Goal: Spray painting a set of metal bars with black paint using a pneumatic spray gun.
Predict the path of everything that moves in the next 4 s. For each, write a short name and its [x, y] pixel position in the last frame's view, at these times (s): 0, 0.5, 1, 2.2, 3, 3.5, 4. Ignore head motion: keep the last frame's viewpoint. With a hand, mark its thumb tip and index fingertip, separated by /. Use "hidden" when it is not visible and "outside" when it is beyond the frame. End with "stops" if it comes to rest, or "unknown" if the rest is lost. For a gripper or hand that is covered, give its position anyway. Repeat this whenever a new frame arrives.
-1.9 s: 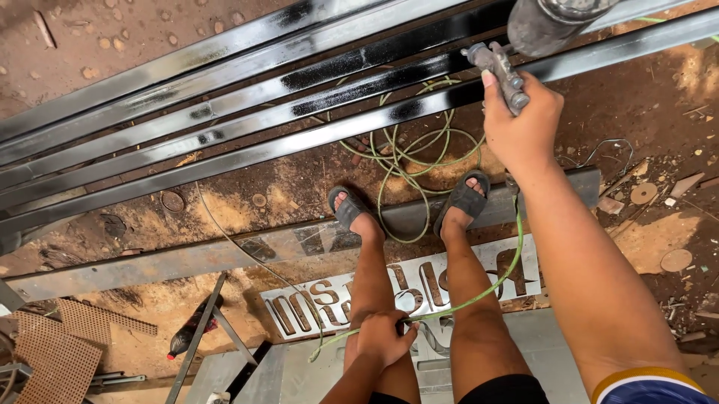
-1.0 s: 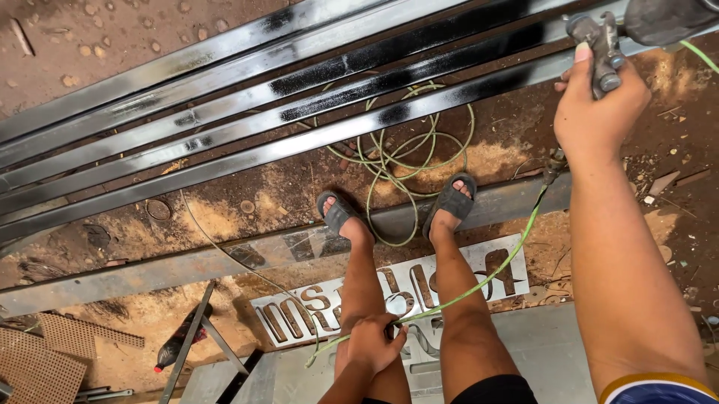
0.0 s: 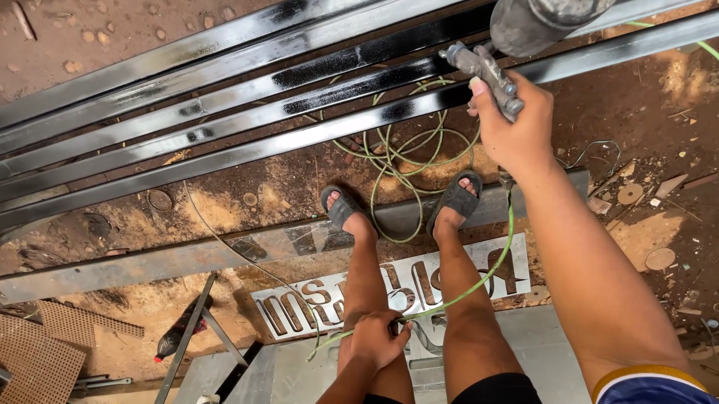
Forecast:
grey pneumatic spray gun: [508, 54] [556, 31] [608, 26] [474, 57] [367, 79] [348, 86] [403, 71]
green air hose: [483, 282] [487, 275] [499, 266] [481, 287] [457, 294] [453, 297] [459, 289]
left hand: [409, 325]/[403, 326] [409, 324]/[400, 328] [410, 324]/[399, 328] [406, 327]/[396, 333] [400, 330]/[396, 331] [401, 329]/[396, 330] [415, 288]/[410, 289]
right hand: [474, 85]/[477, 90] [533, 34]/[531, 52] [587, 15]/[584, 43] [450, 78]/[463, 97] [347, 115]/[359, 121] [331, 125]/[340, 122] [381, 106]/[395, 113]

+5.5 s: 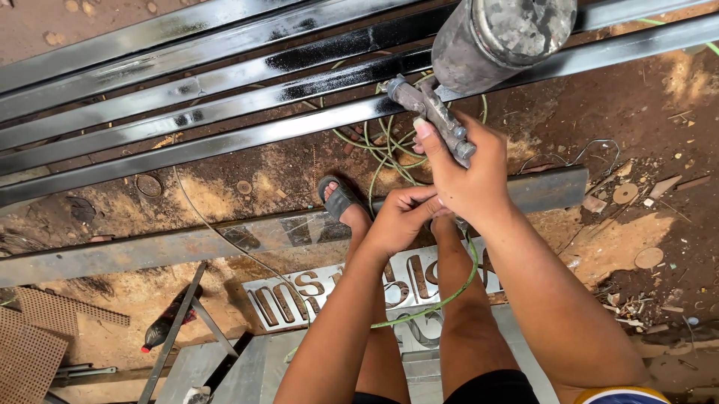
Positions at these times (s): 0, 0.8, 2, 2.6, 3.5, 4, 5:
grey pneumatic spray gun: [463, 79] [457, 81] [416, 63] [439, 54] [602, 26] [552, 36] [392, 60]
green air hose: [458, 292] [455, 288] [455, 275] [461, 276] [493, 269] [485, 273] [443, 288]
left hand: [447, 197]/[455, 185] [441, 194]/[449, 185] [450, 264]/[454, 262] [461, 291]/[456, 278] [404, 330]/[396, 311] [394, 325]/[380, 310] [388, 326]/[375, 310]
right hand: [422, 124]/[425, 136] [416, 131]/[423, 128] [390, 97]/[398, 105] [415, 75]/[423, 92] [579, 24]/[574, 52] [526, 47]/[528, 71] [370, 83]/[389, 101]

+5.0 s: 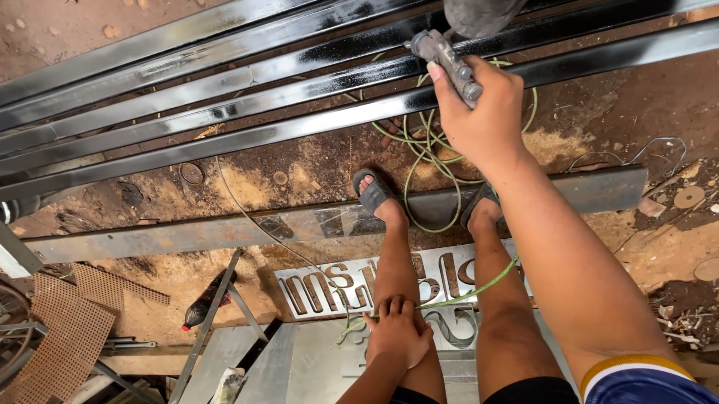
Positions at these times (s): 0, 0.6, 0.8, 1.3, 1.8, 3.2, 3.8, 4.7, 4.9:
grey pneumatic spray gun: [458, 45] [436, 44] [466, 38] [569, 68] [600, 66] [485, 24] [497, 18] [667, 3] outside
green air hose: [485, 287] [474, 288] [485, 285] [499, 274] [500, 270] [473, 267] [467, 270] [514, 256] [523, 256]
left hand: [427, 322]/[412, 305] [427, 322]/[410, 305] [428, 322]/[412, 307] [471, 214]/[482, 201] [505, 190]/[511, 182] [470, 296]/[462, 284] [431, 330]/[406, 293] [434, 320]/[415, 285] [433, 319]/[412, 283]
right hand: [433, 69]/[451, 89] [410, 78]/[421, 88] [437, 65]/[453, 88] [529, 97]/[506, 110] [544, 107]/[524, 103] [453, 63]/[451, 69] [472, 36]/[474, 54] outside/[627, 29] outside/[659, 20]

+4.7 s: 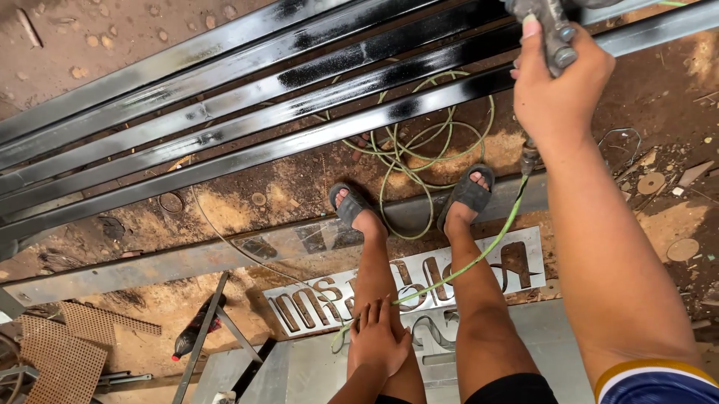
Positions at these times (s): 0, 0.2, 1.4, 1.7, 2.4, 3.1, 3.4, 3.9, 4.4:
grey pneumatic spray gun: [555, 27] [585, 20] [458, 52] [414, 60] [358, 60] [444, 32] [497, 19] outside outside
green air hose: [479, 259] [487, 259] [478, 277] [468, 281] [447, 281] [466, 272] [470, 272] [485, 258] [502, 251]
right hand: [528, 22]/[529, 50] [558, 15]/[555, 40] [434, 70]/[447, 93] [391, 85]/[408, 105] [336, 114]/[345, 104] [413, 64]/[426, 88] [464, 39]/[474, 67] [548, 4]/[546, 31] outside/[603, 11]

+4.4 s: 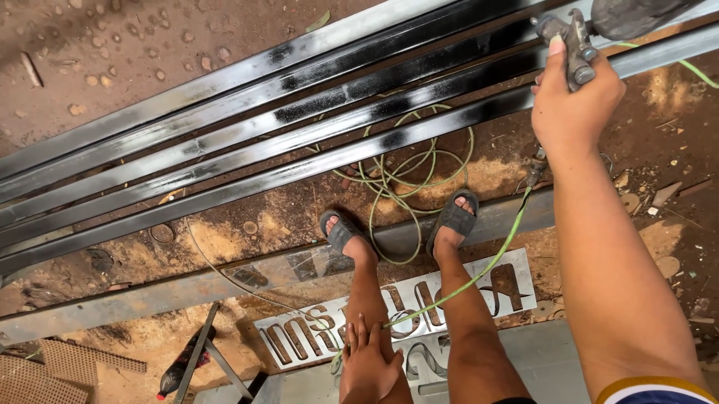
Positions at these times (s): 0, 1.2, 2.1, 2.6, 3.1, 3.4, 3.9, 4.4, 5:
grey pneumatic spray gun: [589, 36] [334, 87] [412, 58] [494, 44] [585, 20] [588, 19] [499, 39] [414, 65] [334, 94]
green air hose: [485, 272] [436, 287] [458, 294] [492, 294] [527, 290] [532, 289] [507, 291] [480, 296] [450, 300]
left hand: [400, 350]/[378, 320] [388, 349]/[369, 324] [376, 335]/[361, 347] [393, 312]/[382, 331] [419, 304]/[406, 325] [424, 303]/[412, 321] [402, 310]/[393, 329] [383, 317]/[374, 337] [363, 322]/[357, 342]
right hand: [558, 38]/[551, 56] [319, 119]/[333, 124] [393, 82]/[414, 104] [472, 60]/[482, 82] [559, 33]/[563, 62] [563, 32]/[569, 59] [478, 53]/[492, 79] [398, 84]/[419, 104] [322, 114]/[346, 131]

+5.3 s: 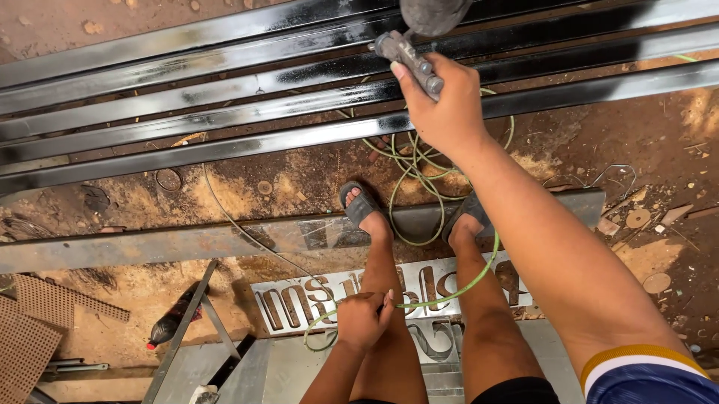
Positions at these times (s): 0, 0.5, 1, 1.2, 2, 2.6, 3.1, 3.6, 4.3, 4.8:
grey pneumatic spray gun: [416, 47] [435, 44] [510, 33] [545, 25] [714, 12] outside [643, 6] [553, 11] [463, 22] [445, 29]
green air hose: [474, 283] [482, 284] [505, 284] [512, 284] [568, 283] [587, 274] [556, 274] [529, 271] [503, 271] [499, 273]
left hand: [390, 295]/[379, 314] [395, 296]/[384, 315] [414, 294]/[399, 312] [420, 294]/[404, 312] [469, 286]/[452, 300] [479, 279]/[462, 294] [453, 282]/[439, 297] [431, 284]/[420, 299] [413, 285]/[401, 302] [410, 285]/[395, 303]
right hand: [397, 71]/[410, 84] [417, 62]/[434, 85] [492, 47]/[503, 76] [519, 43]/[527, 70] [688, 19]/[676, 50] outside/[710, 29] [626, 0]/[620, 35] [537, 15]/[546, 45] [450, 27]/[469, 55] [431, 40]/[437, 54]

